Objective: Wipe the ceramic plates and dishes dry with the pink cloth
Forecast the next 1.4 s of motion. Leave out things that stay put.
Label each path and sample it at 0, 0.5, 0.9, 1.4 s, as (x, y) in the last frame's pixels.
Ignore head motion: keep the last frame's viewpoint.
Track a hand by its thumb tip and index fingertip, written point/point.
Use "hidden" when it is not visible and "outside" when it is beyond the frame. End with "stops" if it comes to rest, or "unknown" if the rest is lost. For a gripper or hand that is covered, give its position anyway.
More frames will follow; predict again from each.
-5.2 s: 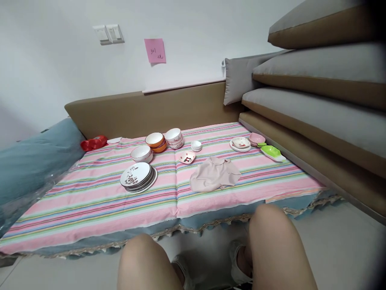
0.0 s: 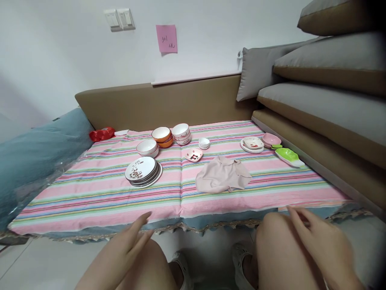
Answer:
pale pink cloth: (222, 176) (219, 174) (221, 169) (216, 183)
left hand: (148, 233)/(150, 218) (193, 189)/(196, 186) (203, 179)/(205, 176) (204, 184)/(201, 177)

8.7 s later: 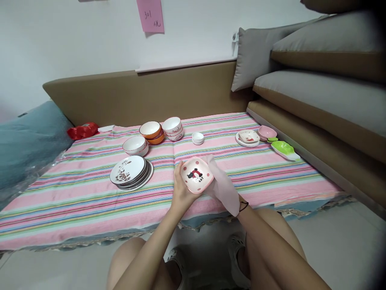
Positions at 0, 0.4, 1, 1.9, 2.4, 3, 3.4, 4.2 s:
pale pink cloth: hidden (217, 186) (213, 188) (214, 185) (212, 185) (209, 188) (212, 186) (215, 184)
pink square dish with cat print: (197, 176) (198, 179) (198, 177) (202, 184) (196, 178) (190, 174) (200, 187) (200, 185)
left hand: (206, 188)/(181, 161) (206, 191)/(194, 166) (206, 189)/(194, 167) (207, 194)/(205, 173) (204, 192)/(193, 165) (199, 186)/(184, 161) (205, 197)/(205, 174) (204, 200)/(194, 166)

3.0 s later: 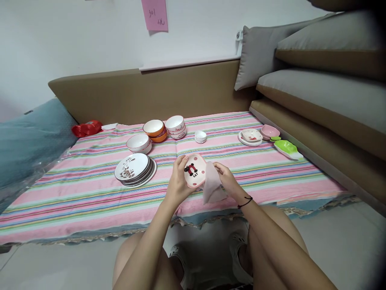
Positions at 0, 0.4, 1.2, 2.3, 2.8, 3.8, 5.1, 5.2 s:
pink square dish with cat print: (194, 171) (204, 183) (204, 182) (201, 178) (191, 173) (200, 183) (198, 179) (197, 178)
left hand: (203, 183)/(189, 158) (209, 193)/(209, 170) (207, 196)/(199, 163) (200, 188)/(186, 157) (183, 164)/(194, 163) (193, 168)/(198, 173) (188, 167)/(193, 167) (189, 167)/(193, 168)

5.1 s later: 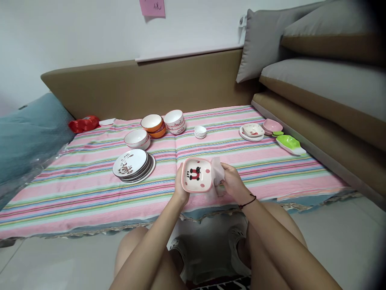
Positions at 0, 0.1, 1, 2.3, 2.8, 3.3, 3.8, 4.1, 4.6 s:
pale pink cloth: (217, 177) (217, 177) (207, 183) (206, 185) (207, 182) (214, 180) (210, 181) (207, 182) (213, 180)
pink square dish with cat print: (197, 175) (196, 175) (189, 175) (188, 183) (193, 166) (197, 174) (194, 172) (191, 169) (195, 174)
left hand: (186, 163)/(191, 164) (187, 164)/(191, 164) (183, 163)/(187, 167) (190, 168)/(192, 174) (185, 160)/(189, 159) (191, 165)/(195, 167) (186, 163)/(190, 167) (182, 162)/(186, 164) (189, 166)/(191, 171)
right hand: (214, 170)/(214, 170) (214, 171)/(214, 170) (205, 179)/(204, 176) (205, 181)/(203, 180) (208, 175)/(206, 172) (213, 172)/(211, 171) (209, 173)/(207, 171) (206, 177)/(204, 173) (211, 172)/(209, 170)

